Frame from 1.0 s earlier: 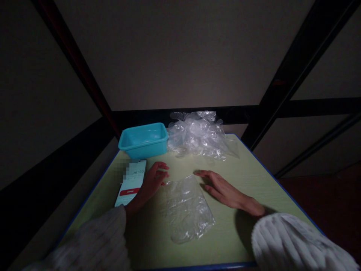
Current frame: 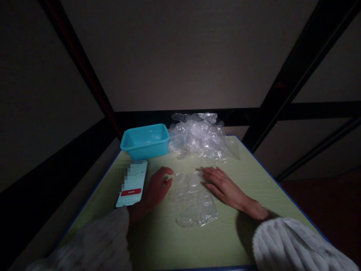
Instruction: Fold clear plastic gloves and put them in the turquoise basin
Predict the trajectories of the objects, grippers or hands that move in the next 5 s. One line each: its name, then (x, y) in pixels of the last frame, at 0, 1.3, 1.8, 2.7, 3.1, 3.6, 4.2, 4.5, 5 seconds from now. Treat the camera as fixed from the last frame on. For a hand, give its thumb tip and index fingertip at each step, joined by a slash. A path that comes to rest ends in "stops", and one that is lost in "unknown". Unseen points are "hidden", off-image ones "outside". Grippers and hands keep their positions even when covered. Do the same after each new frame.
left hand: (171, 180)/(173, 177) (168, 192)/(170, 198) (169, 191)/(170, 197) (193, 231)/(204, 219) (194, 231)/(202, 229) (191, 233)/(202, 223) (189, 225)/(191, 226) stops
right hand: (206, 186)/(199, 178) (212, 209)/(202, 187) (214, 221)/(202, 195) (211, 233)/(207, 229) (210, 230)/(211, 234) (215, 225)/(216, 226) (216, 221)/(221, 226) stops

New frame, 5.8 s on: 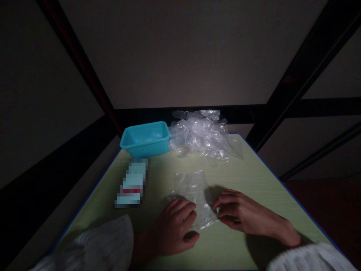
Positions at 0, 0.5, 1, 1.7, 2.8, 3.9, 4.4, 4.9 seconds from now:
clear plastic glove: (194, 199) (194, 198) (193, 195) (193, 195) (193, 198) (191, 185) stops
left hand: (197, 232)/(198, 219) (197, 232)/(198, 219) (198, 227)/(198, 217) (193, 217)/(199, 216) (165, 202)/(175, 200) (165, 195)/(172, 188) (168, 194)/(170, 181) (169, 194)/(172, 180)
right hand: (219, 218)/(220, 225) (217, 217)/(219, 227) (221, 214)/(218, 223) (217, 209)/(205, 200) (217, 206)/(206, 203) (203, 180)/(214, 188) (207, 179)/(205, 174) (209, 179)/(205, 171)

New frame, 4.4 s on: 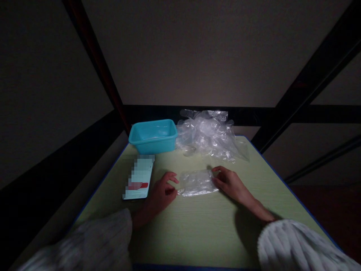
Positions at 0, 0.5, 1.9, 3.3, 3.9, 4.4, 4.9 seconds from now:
left hand: (174, 192)/(176, 179) (175, 191)/(178, 178) (175, 191)/(177, 178) (188, 222)/(199, 195) (188, 223)/(197, 195) (188, 221)/(197, 193) (205, 198)/(199, 174)
right hand: (213, 179)/(211, 174) (215, 178)/(211, 171) (200, 192)/(198, 174) unknown

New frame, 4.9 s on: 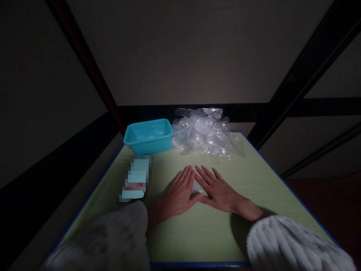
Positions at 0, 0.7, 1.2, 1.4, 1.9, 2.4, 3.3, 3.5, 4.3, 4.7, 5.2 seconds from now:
left hand: (201, 195)/(195, 172) (196, 198)/(190, 174) (184, 199)/(182, 174) (183, 198)/(183, 173) (181, 198)/(184, 173) (181, 199)/(189, 191) (207, 205)/(208, 182) (206, 205)/(208, 183) (208, 209)/(211, 187) unknown
right hand: (195, 199)/(192, 175) (194, 201)/(193, 173) (194, 200)/(194, 173) (195, 201)/(193, 171) (210, 172)/(203, 161) (212, 170)/(205, 162) (219, 177)/(209, 176) (220, 177)/(208, 175) stops

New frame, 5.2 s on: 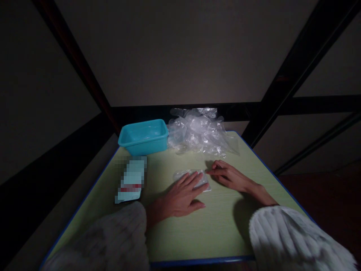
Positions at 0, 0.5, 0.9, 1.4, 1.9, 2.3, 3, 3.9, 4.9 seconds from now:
left hand: (204, 208)/(208, 186) (203, 208)/(210, 189) (203, 208)/(211, 191) (203, 208)/(210, 193) (203, 209)/(210, 191) (203, 211)/(212, 190) (199, 197)/(194, 175) (180, 198)/(180, 175) (180, 199)/(182, 206)
right hand: (214, 175)/(202, 174) (212, 177)/(201, 176) (211, 177)/(202, 176) (212, 177)/(203, 175) (206, 185)/(200, 173) (206, 190)/(201, 172) (206, 194)/(200, 169) (206, 194)/(200, 169) (208, 172)/(203, 162)

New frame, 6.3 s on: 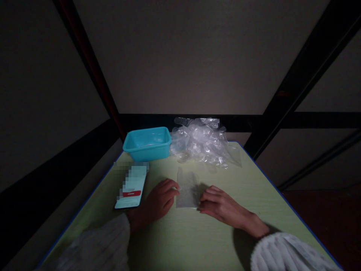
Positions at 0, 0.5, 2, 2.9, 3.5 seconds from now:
left hand: (171, 194)/(179, 198) (174, 200)/(178, 207) (173, 200)/(178, 207) (175, 201)/(179, 206) (181, 208)/(187, 199)
right hand: (198, 211)/(201, 212) (198, 208)/(203, 211) (198, 207)/(200, 210) (198, 203)/(202, 209) (201, 205)/(203, 210)

